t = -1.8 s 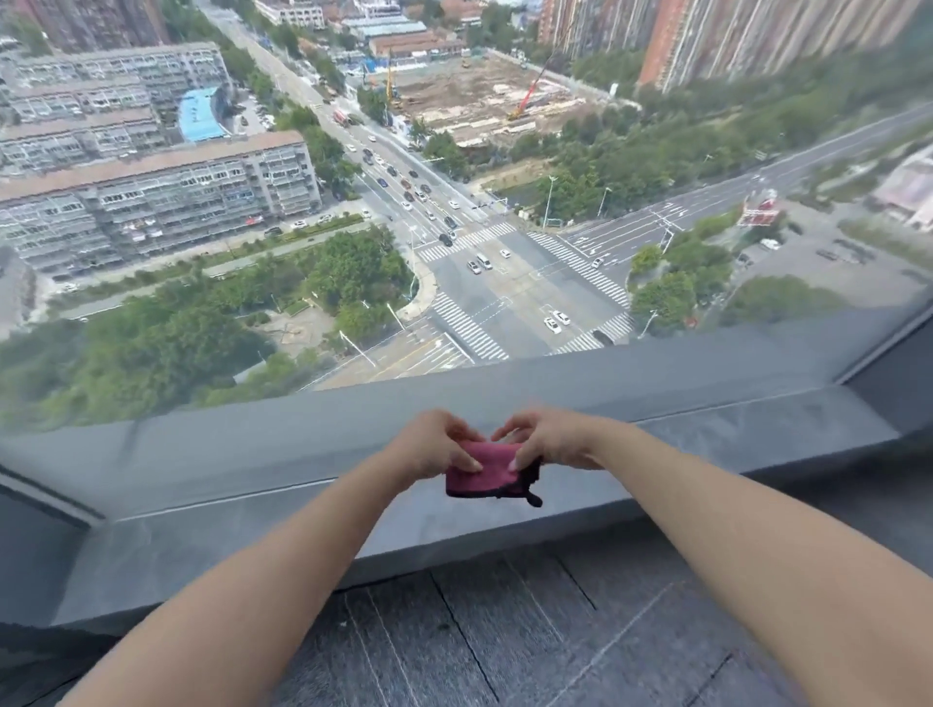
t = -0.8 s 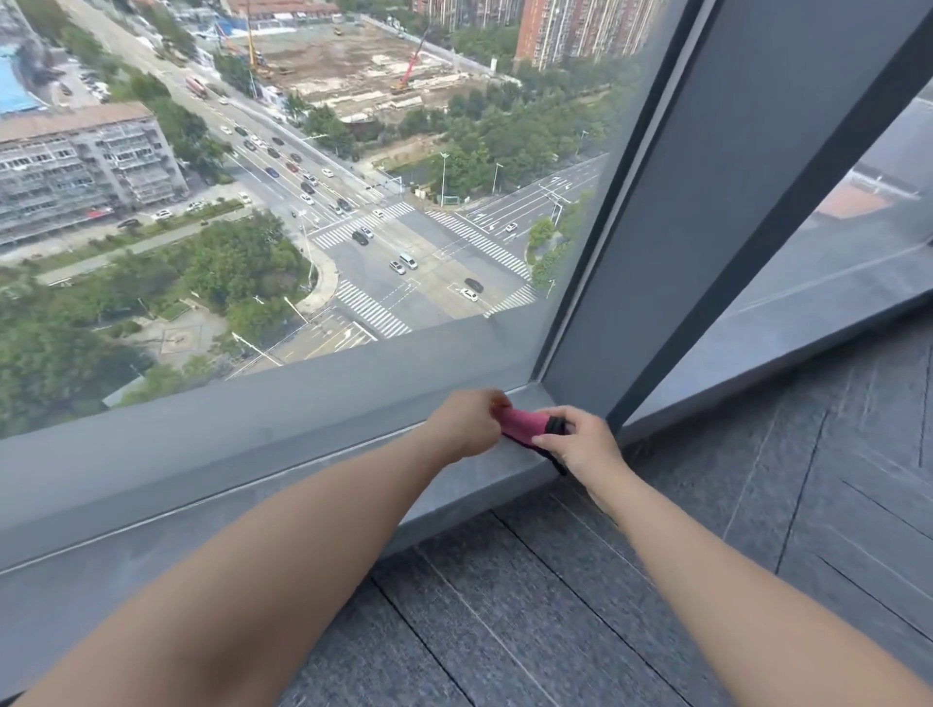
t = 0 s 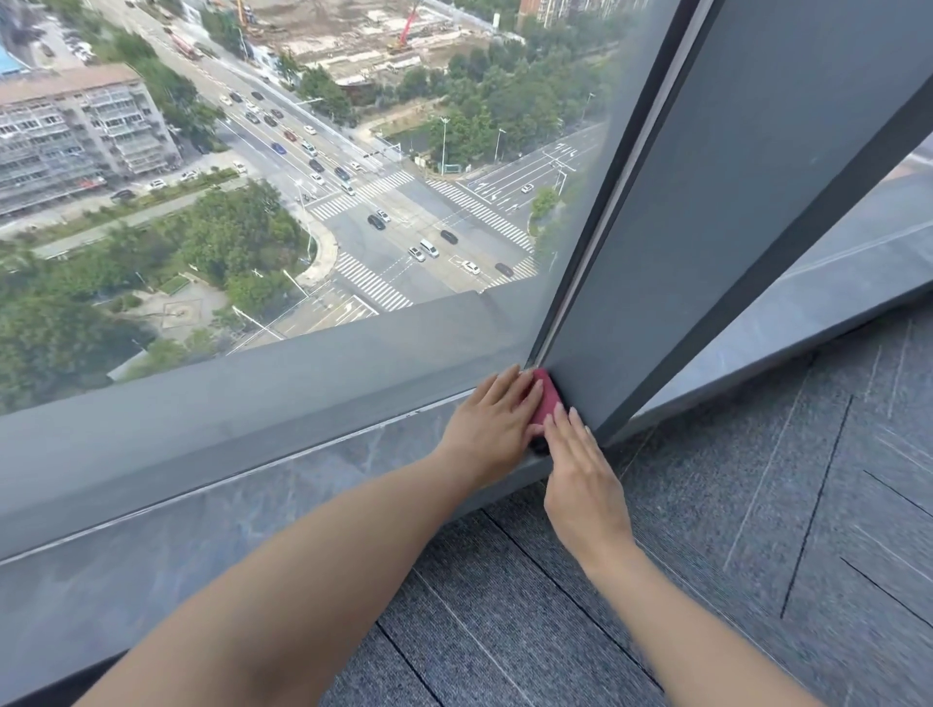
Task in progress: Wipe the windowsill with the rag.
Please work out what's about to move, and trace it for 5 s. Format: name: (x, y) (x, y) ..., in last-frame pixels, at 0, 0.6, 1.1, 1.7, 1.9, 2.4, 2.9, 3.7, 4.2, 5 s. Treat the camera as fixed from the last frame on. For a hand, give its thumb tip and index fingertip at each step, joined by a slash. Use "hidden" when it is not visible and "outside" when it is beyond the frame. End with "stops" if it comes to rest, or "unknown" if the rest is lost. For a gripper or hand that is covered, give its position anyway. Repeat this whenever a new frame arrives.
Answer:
pink rag with black trim: (542, 405) (521, 412) (422, 452) (234, 529) (135, 566) outside outside outside outside outside
left hand: (542, 425)/(533, 382) (517, 434)/(507, 385) (416, 476)/(412, 417) (220, 560)/(233, 483) (97, 622)/(146, 516) outside outside outside outside outside
right hand: (571, 466)/(554, 414) (535, 494)/(531, 417) (429, 551)/(427, 459) (223, 679)/(238, 539) outside/(150, 576) outside outside outside outside outside

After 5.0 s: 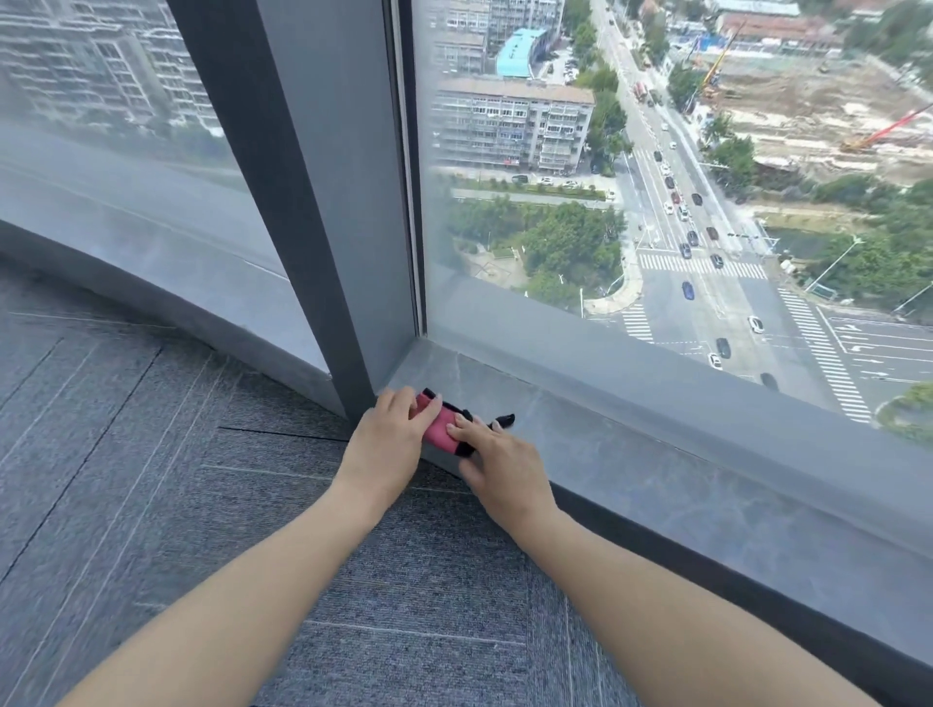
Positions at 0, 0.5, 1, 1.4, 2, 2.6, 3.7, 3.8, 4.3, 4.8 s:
pink rag with black trim: (443, 424) (513, 419) (492, 528) hidden hidden hidden hidden hidden hidden hidden
left hand: (403, 449)/(425, 407) (468, 421)/(496, 397) (445, 526)/(465, 526) unknown
right hand: (464, 458)/(448, 427) (544, 442)/(519, 412) (528, 534)/(506, 527) (150, 385)/(128, 388) unknown

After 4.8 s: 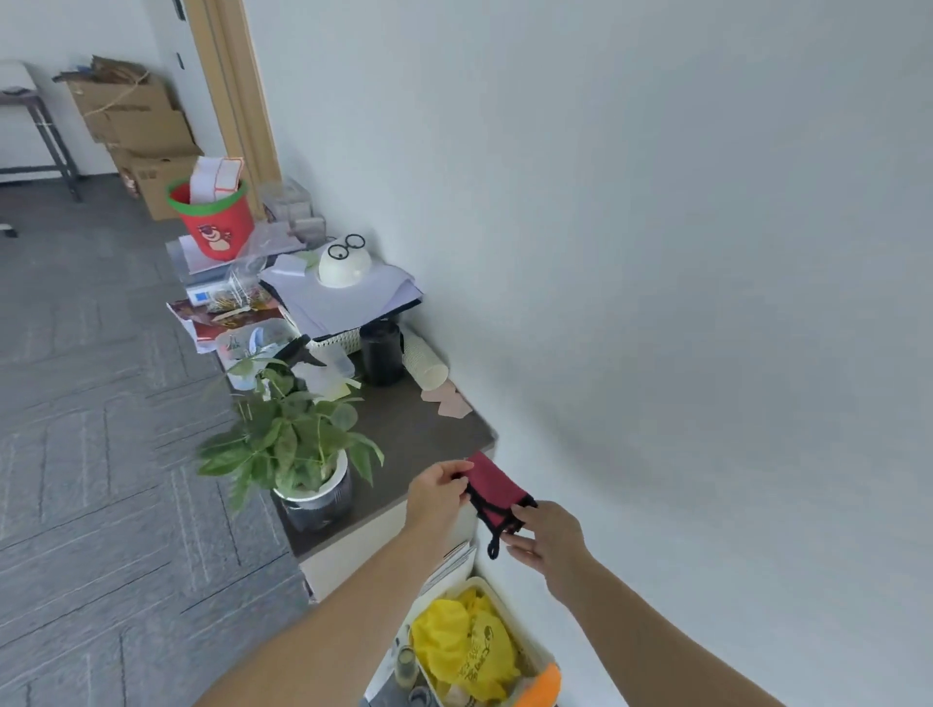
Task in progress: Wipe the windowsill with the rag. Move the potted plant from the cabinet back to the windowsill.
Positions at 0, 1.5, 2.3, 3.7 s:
pink rag with black trim: (496, 494) (442, 435) (442, 435) hidden
left hand: (461, 492)/(475, 477) (308, 541)/(297, 538) (319, 528)/(293, 512) unknown
right hand: (513, 514)/(518, 508) (358, 503)/(366, 475) (313, 521)/(321, 497) unknown

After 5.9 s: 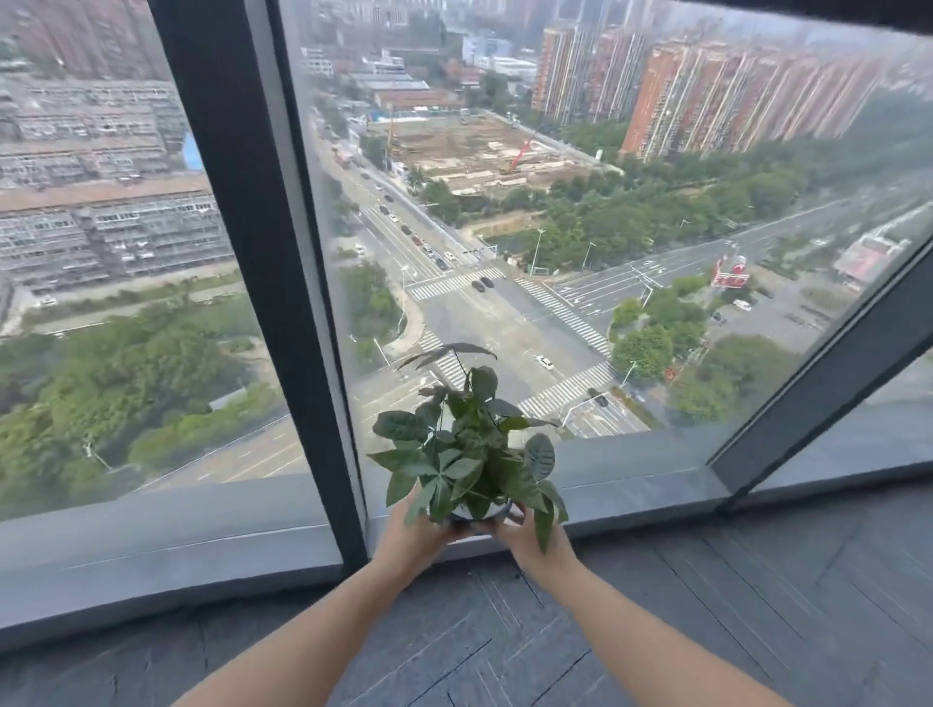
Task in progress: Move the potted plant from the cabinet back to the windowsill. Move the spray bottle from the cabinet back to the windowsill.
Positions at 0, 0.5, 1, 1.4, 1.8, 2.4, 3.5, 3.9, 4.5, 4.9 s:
leafy potted plant: (469, 455) (452, 500) (438, 511) (434, 504) stops
left hand: (485, 525)/(463, 497) (461, 543)/(436, 529) (438, 545)/(433, 538) (437, 539)/(429, 530) (436, 560)/(417, 553) (187, 618)/(204, 604) unknown

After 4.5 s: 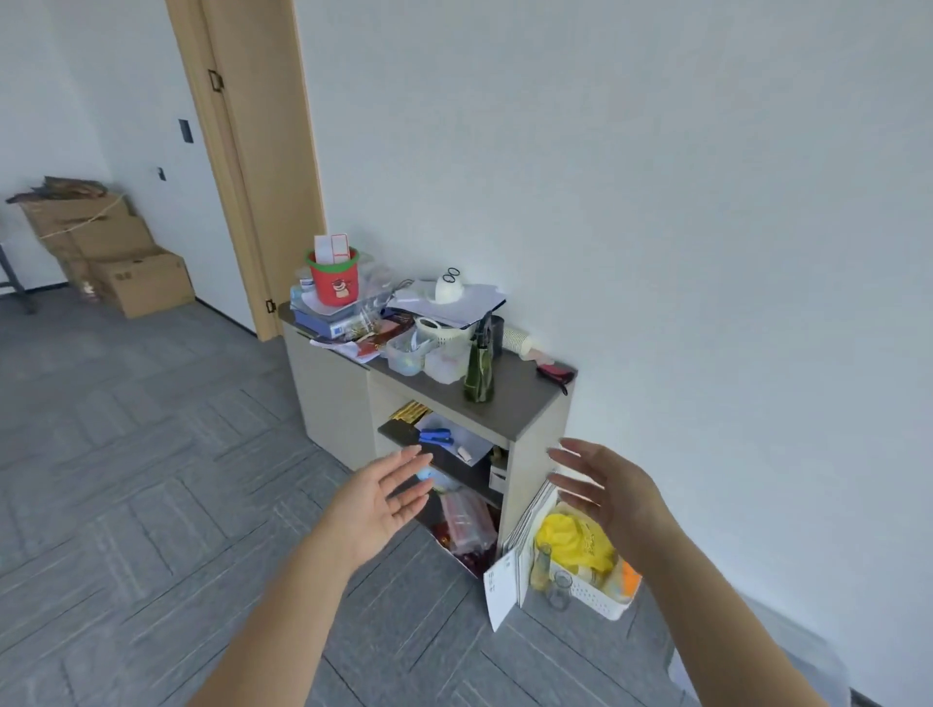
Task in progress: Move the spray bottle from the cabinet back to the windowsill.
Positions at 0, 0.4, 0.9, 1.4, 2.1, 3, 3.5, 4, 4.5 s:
green spray bottle with black nozzle: (480, 364) (480, 364) (480, 364) (484, 357) (651, 408) hidden hidden hidden hidden
left hand: (405, 457)/(421, 453) (447, 313)/(457, 312) (465, 385)/(462, 365) (492, 380)/(481, 375) (641, 437)/(646, 421) unknown
right hand: (585, 452)/(563, 446) (530, 307)/(528, 301) (484, 353)/(506, 327) (470, 355)/(479, 346) (629, 396)/(655, 396) unknown

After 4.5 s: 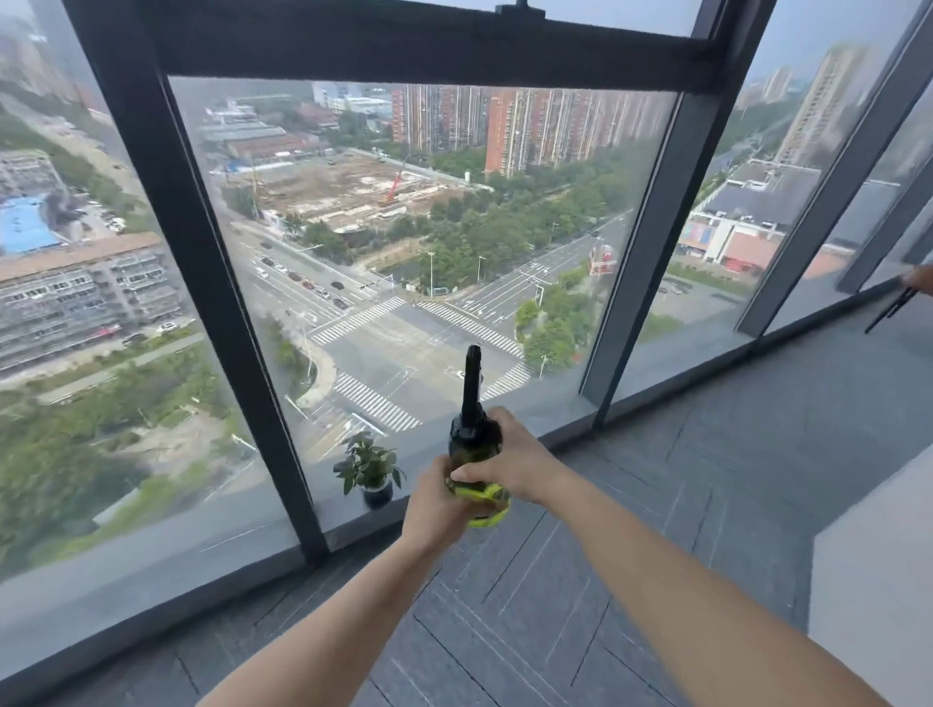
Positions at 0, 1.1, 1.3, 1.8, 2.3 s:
green spray bottle with black nozzle: (475, 450) (442, 413) (434, 438) (422, 461) (421, 460)
left hand: (502, 509)/(474, 467) (458, 422)/(446, 415) (448, 446)/(437, 439) (438, 475)/(426, 468) (434, 476)/(423, 468)
right hand: (451, 474)/(471, 427) (445, 425)/(440, 407) (436, 449)/(430, 433) (425, 472)/(420, 458) (423, 468)/(419, 454)

